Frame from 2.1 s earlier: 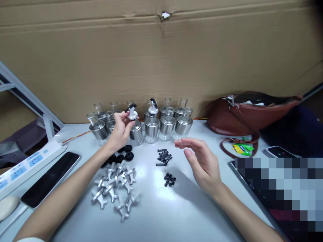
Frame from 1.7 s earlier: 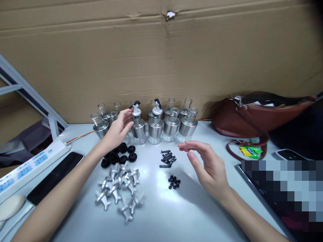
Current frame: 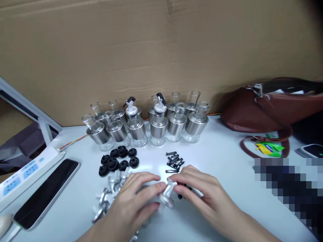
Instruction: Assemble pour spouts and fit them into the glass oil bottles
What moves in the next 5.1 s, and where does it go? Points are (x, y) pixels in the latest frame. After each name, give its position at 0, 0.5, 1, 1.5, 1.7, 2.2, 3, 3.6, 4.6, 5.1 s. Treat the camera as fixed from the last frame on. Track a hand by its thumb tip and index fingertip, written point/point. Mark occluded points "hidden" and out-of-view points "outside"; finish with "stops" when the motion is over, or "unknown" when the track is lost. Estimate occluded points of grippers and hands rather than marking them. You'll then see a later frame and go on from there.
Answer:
silver pour spout body: (168, 194) (164, 190) (158, 188) (162, 194) (165, 197) (166, 202) (166, 200) (168, 207) (172, 210) (174, 194)
small black spout cap: hidden hidden (179, 180) (177, 182) (176, 182) (176, 186) (176, 187) (180, 194) (183, 204) hidden
left hand: (157, 202)/(166, 187) (162, 206)/(166, 187) (153, 205)/(157, 185) (157, 207)/(162, 189) (159, 210)/(164, 192) (160, 214)/(166, 197) (156, 212)/(166, 195) (155, 218)/(169, 195) (157, 218)/(168, 196) (126, 173)/(134, 162)
right hand: (175, 184)/(167, 185) (180, 173)/(179, 180) (178, 178)/(180, 184) (172, 184)/(181, 184) (174, 189)/(177, 183) (172, 191)/(177, 190) (176, 185)/(167, 181) (183, 192)/(159, 190) (182, 209)/(177, 200) (184, 179)/(176, 186)

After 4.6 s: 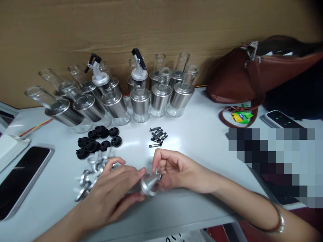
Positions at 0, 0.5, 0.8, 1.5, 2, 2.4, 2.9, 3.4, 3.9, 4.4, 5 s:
silver pour spout body: (151, 184) (152, 170) (181, 160) (168, 156) (154, 159) (153, 158) (153, 159) (150, 148) (148, 161) (142, 168) (142, 172)
black ribbed rubber stopper: hidden hidden hidden (89, 144) (85, 141) (82, 140) (83, 143) (104, 148) (127, 165) (127, 168) (129, 176)
left hand: (137, 191)/(148, 171) (101, 156)/(107, 145) (76, 136)/(76, 126) (94, 144)/(89, 142) (87, 143)/(84, 138) (88, 135)/(82, 136) (92, 139)/(82, 143) (98, 146)/(104, 143) (125, 173)/(121, 163) (126, 175)/(123, 161) (129, 181)/(128, 174)
right hand: (159, 184)/(156, 173) (162, 156)/(155, 161) (165, 143)/(162, 159) (162, 138)/(157, 146) (161, 146)/(162, 150) (159, 146)/(161, 150) (159, 146)/(160, 150) (160, 148)/(154, 145) (159, 157)/(153, 157) (151, 170)/(147, 167) (150, 169)/(149, 177)

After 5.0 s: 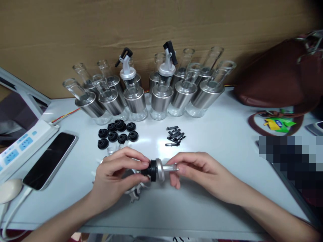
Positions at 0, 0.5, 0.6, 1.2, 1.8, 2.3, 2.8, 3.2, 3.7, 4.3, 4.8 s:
silver pour spout body: (163, 169) (166, 176) (166, 176) (163, 178) (160, 178) (161, 188) (162, 189) (165, 200) (164, 200) (167, 200) (165, 197)
small black spout cap: hidden hidden hidden hidden hidden (161, 197) hidden hidden hidden (177, 226) (182, 199)
black ribbed rubber stopper: (150, 171) (156, 180) (154, 178) (151, 177) (150, 178) (159, 175) (160, 176) (163, 186) (162, 186) (161, 182) hidden
left hand: (149, 175)/(151, 169) (154, 186)/(154, 181) (153, 184)/(153, 179) (149, 183)/(152, 176) (149, 183)/(153, 176) (151, 186)/(152, 171) (152, 182)/(161, 168) (156, 192)/(164, 180) (152, 193)/(163, 179) (160, 205)/(161, 173) (159, 202)/(165, 184)
right hand: (173, 168)/(169, 175) (175, 170)/(185, 190) (176, 172)/(187, 193) (173, 175)/(184, 196) (169, 178)/(180, 199) (165, 198)/(163, 176) (169, 215)/(164, 175) (167, 205)/(164, 184) (168, 198)/(173, 194) (169, 189)/(161, 186) (168, 178)/(170, 196)

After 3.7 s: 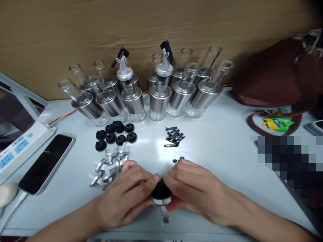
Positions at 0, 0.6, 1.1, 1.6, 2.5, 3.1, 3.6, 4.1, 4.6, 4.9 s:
silver pour spout body: (163, 204) (166, 204) (163, 200) (153, 190) (149, 173) (155, 169) (156, 170) (158, 175) stops
small black spout cap: hidden (175, 232) (181, 203) (164, 180) (152, 159) (155, 152) (155, 154) (156, 160) stops
black ribbed rubber stopper: (161, 189) (159, 185) hidden hidden (137, 188) (149, 180) (151, 183) (153, 188) (155, 192) (154, 192)
black plastic spout lever: hidden hidden hidden hidden (180, 137) (181, 139) (179, 140) (166, 162) (166, 163) (164, 165)
left hand: (150, 196)/(162, 182) (158, 210)/(160, 176) (157, 207)/(163, 187) (155, 197)/(152, 188) (150, 187)/(150, 181) (148, 181)/(159, 170) (147, 178)/(157, 172) (146, 180)/(161, 179) (149, 186)/(162, 182) (147, 184)/(161, 182)
right hand: (166, 202)/(172, 197) (167, 193)/(160, 189) (166, 181)/(168, 199) (169, 177)/(164, 180) (186, 138)/(180, 138) (186, 137)/(183, 140) (186, 140)/(185, 144) (173, 166)/(175, 170) (174, 170)/(176, 174) (172, 174)/(173, 179)

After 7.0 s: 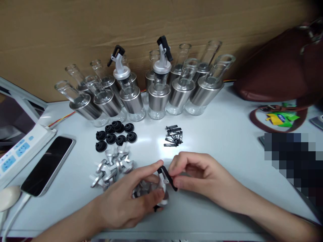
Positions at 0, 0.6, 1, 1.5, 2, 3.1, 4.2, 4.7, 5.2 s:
silver pour spout body: hidden (169, 204) (168, 204) (162, 185) (162, 182) (167, 204) (186, 172) (209, 174) (223, 159)
small black spout cap: hidden (170, 186) (170, 185) (163, 170) (161, 167) hidden hidden hidden hidden
black plastic spout lever: (169, 177) (177, 196) (175, 195) (168, 174) (167, 172) (172, 194) (186, 152) (210, 155) (228, 143)
right hand: (169, 183)/(171, 180) (178, 211)/(160, 212) (173, 211)/(164, 210) (167, 187)/(157, 189) (169, 181)/(153, 184) (169, 211)/(159, 208) (196, 159)/(170, 150) (213, 147)/(199, 176) (234, 132)/(222, 163)

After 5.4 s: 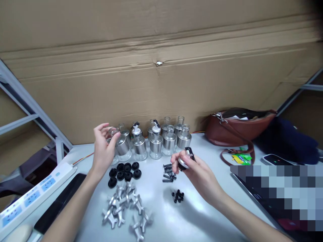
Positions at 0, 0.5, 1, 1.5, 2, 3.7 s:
silver pour spout body: (184, 160) (184, 151) (163, 154) (159, 154) (160, 159) (110, 121)
black ribbed rubber stopper: hidden hidden (161, 161) (158, 160) hidden (115, 128)
black plastic spout lever: (190, 153) (193, 144) (179, 146) (168, 147) (160, 148) (107, 113)
steel-sleeved glass oil bottle: (120, 145) (151, 177) (157, 176) (156, 181) (159, 177) (122, 138)
left hand: (119, 133)/(108, 126) (153, 159)/(143, 147) (160, 172)/(149, 154) (162, 170)/(153, 152) (164, 176)/(161, 162) (119, 128)/(105, 128)
right hand: (183, 154)/(183, 163) (172, 138)/(183, 157) (161, 134)/(161, 147) (158, 138)/(158, 153) (161, 145)/(161, 160) unknown

